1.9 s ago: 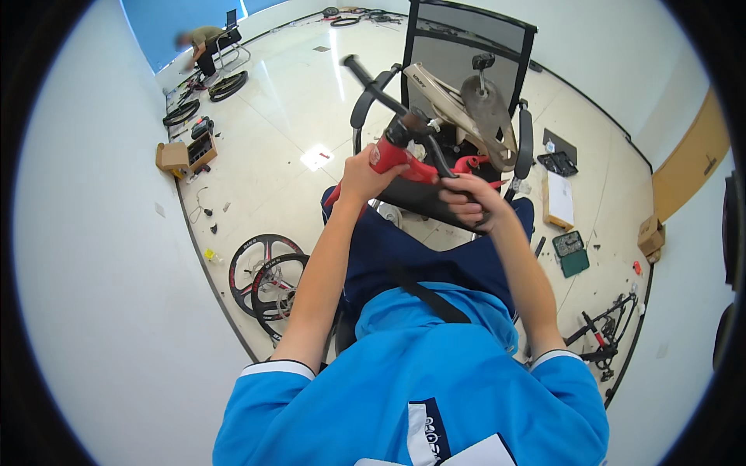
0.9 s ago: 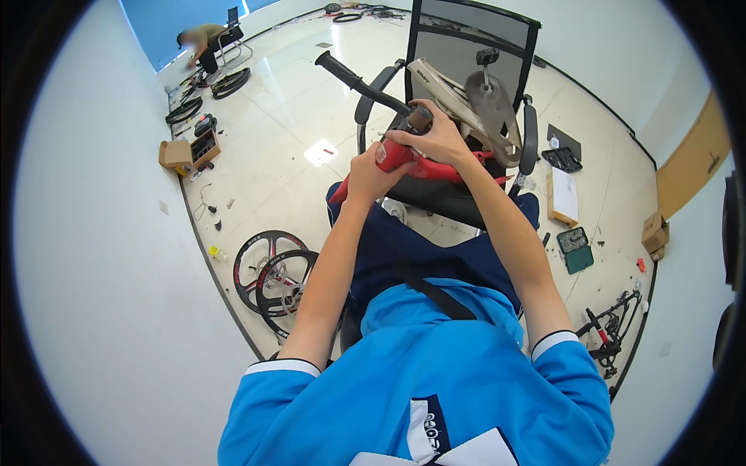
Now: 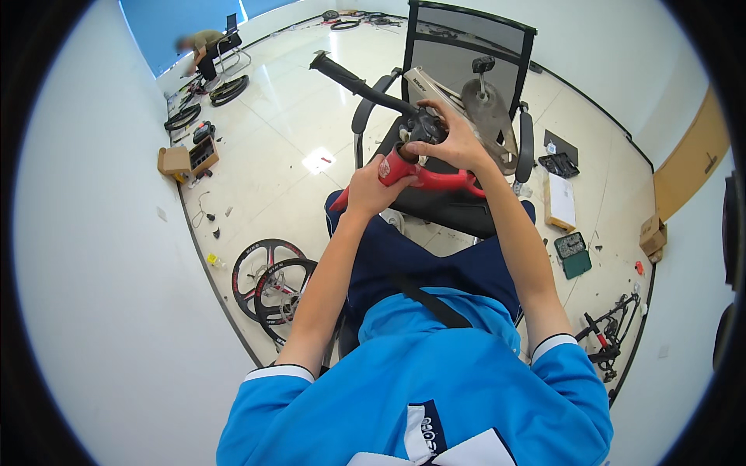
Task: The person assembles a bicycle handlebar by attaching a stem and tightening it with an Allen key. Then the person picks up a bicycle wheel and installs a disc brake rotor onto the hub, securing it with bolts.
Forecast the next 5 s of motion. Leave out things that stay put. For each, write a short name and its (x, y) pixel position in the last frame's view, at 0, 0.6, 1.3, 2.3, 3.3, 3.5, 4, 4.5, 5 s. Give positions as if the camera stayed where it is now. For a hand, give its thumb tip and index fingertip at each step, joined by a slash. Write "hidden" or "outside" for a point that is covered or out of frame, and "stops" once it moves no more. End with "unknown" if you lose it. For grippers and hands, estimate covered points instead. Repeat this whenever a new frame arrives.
red bicycle frame with black handlebar: (403, 165) (407, 172) (399, 160) (288, 103) (199, 247) (197, 273) (205, 318) (209, 312) (210, 340)
left hand: (414, 179)/(390, 171) (416, 190)/(393, 176) (394, 175)/(379, 168) (279, 114)/(262, 100) (202, 253)/(192, 269) (202, 279)/(193, 295) (210, 320)/(200, 336) (215, 314)/(205, 328) (221, 343)/(213, 361)
right hand: (411, 149)/(421, 107) (429, 176)/(429, 127) (463, 223)/(474, 208) (423, 186)/(429, 158) (464, 239)/(467, 221) (465, 239)/(468, 221) (467, 239)/(468, 226) stops

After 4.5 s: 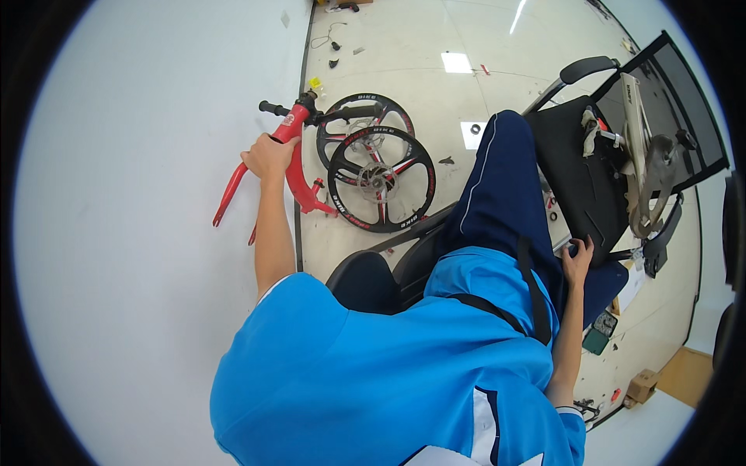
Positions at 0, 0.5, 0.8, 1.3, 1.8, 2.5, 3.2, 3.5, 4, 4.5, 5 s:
red bicycle frame with black handlebar: (293, 134) (274, 163) (284, 205) (324, 245) (323, 246) (350, 225) stops
black three-spoke wheel with brake rotor: (380, 179) (380, 179) (380, 179) (380, 179) (380, 179) (382, 175) (386, 153) (401, 89) (602, 129) (604, 175) (598, 173)
left hand: (298, 140)/(276, 148) (284, 172)/(262, 185) (297, 209)/(284, 224) (337, 265)/(330, 271) (338, 274)/(325, 283) (371, 201)/(360, 170) (375, 163)/(370, 162) (388, 76)/(371, 82) (591, 93)/(573, 93) (612, 160)/(598, 156) (603, 145)/(595, 145)
right hand: (566, 248)/(573, 241) (565, 252)/(573, 244) (565, 256)/(574, 247) (565, 259)/(573, 252) (564, 260)/(572, 255) (558, 267)/(569, 260) (553, 261)/(560, 257) (563, 245)/(571, 241) (588, 239)/(590, 242) (591, 261)/(588, 265) (602, 221)/(606, 222)

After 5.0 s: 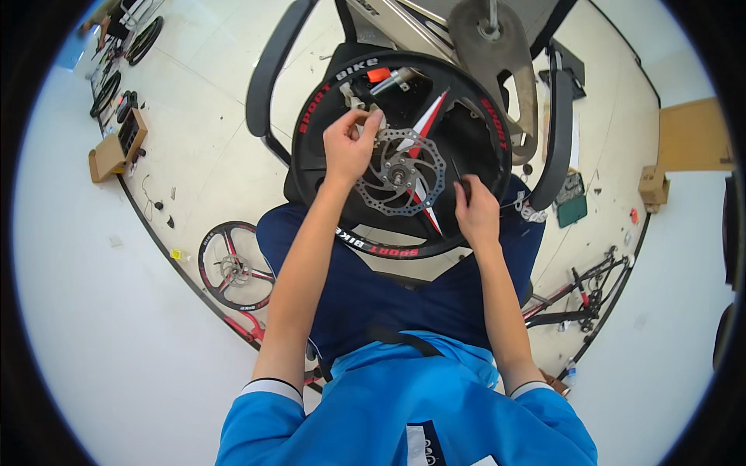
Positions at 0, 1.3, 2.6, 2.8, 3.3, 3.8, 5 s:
black Allen key: hidden hidden hidden (449, 156) (470, 220) (433, 230) (419, 197)
left hand: (380, 118)/(373, 126) (364, 202)/(367, 205) (359, 204)/(366, 208) (370, 226)/(373, 227) (386, 241)/(385, 232) (409, 220)/(411, 210) (399, 174)/(405, 167)
right hand: (458, 186)/(465, 181) (420, 180)/(430, 169) (447, 163)/(450, 163) (451, 147)/(453, 147) (476, 217)/(477, 215) (458, 246)/(460, 242) (438, 215)/(439, 208)

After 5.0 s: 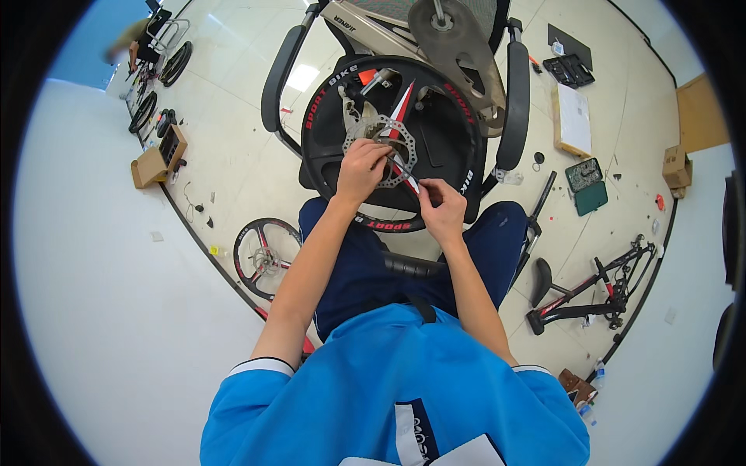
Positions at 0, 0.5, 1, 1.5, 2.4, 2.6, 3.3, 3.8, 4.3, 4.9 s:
black Allen key: (403, 172) (399, 168) (403, 167) (407, 172) (408, 159) (408, 140) (402, 153) stops
left hand: (385, 155)/(389, 148) (386, 151)/(391, 146) (392, 151)/(394, 145) (393, 154)/(394, 147) (397, 154)/(397, 147) (396, 155)/(394, 148) (384, 138)/(385, 133) (383, 141)/(385, 134) (379, 144)/(382, 137) (379, 143)/(381, 139)
right hand: (422, 187)/(422, 181) (408, 191)/(409, 187) (413, 183)/(415, 182) (416, 181)/(415, 193) (416, 160)/(439, 181) (418, 132)/(438, 148) (412, 163)/(418, 179) (407, 168)/(413, 183) (408, 164)/(415, 173) (408, 169)/(416, 182)

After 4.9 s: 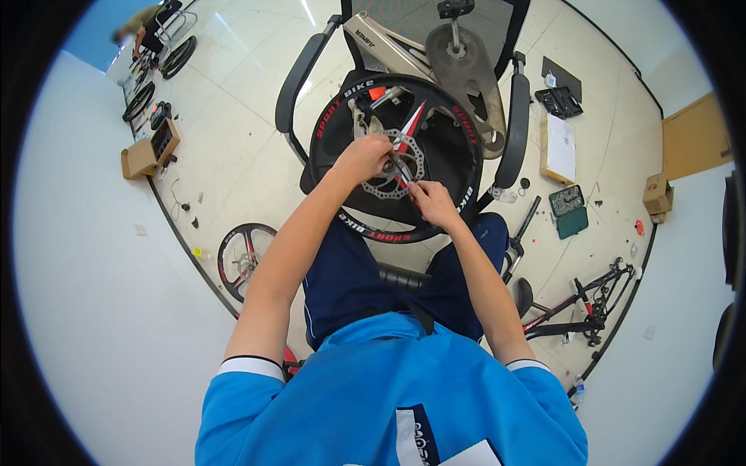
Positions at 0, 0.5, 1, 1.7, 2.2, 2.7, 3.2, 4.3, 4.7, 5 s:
black Allen key: (401, 167) (409, 152) (388, 130) (402, 199) (399, 197) (415, 182) (416, 161) (387, 199) stops
left hand: (386, 157)/(388, 153) (391, 155)/(390, 152) (395, 157)/(389, 153) (392, 175)/(393, 170) (391, 175)/(393, 170) (393, 176)/(392, 171) (398, 173)/(395, 169) (382, 176)/(384, 169) stops
right hand: (411, 183)/(416, 197) (427, 148)/(437, 163) (381, 110)/(394, 114) (405, 220)/(404, 222) (402, 217)/(400, 218) (433, 185)/(433, 203) (434, 143)/(434, 151) (389, 219)/(391, 220) stops

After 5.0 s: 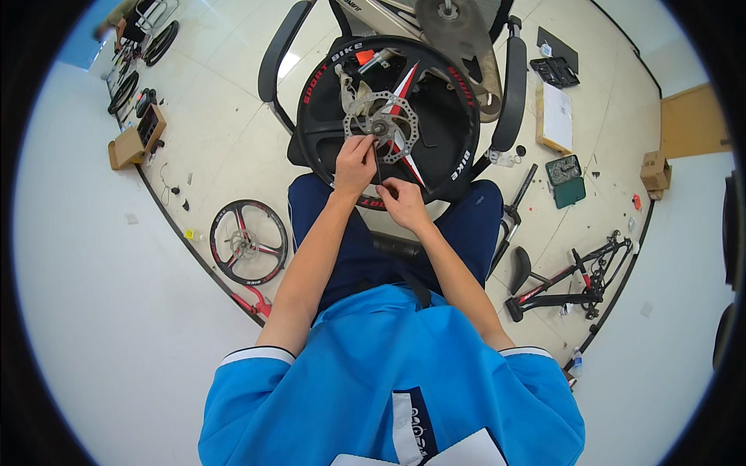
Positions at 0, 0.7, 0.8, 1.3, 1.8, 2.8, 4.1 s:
black Allen key: (378, 165) (398, 146) (397, 141) (395, 155) (398, 144) (368, 158) (369, 155)
right hand: (378, 188)/(382, 188) (420, 153)/(421, 152) (420, 143)/(420, 141) (411, 170)/(410, 172) (421, 144)/(421, 147) (370, 181)/(373, 180) (366, 169)/(363, 181)

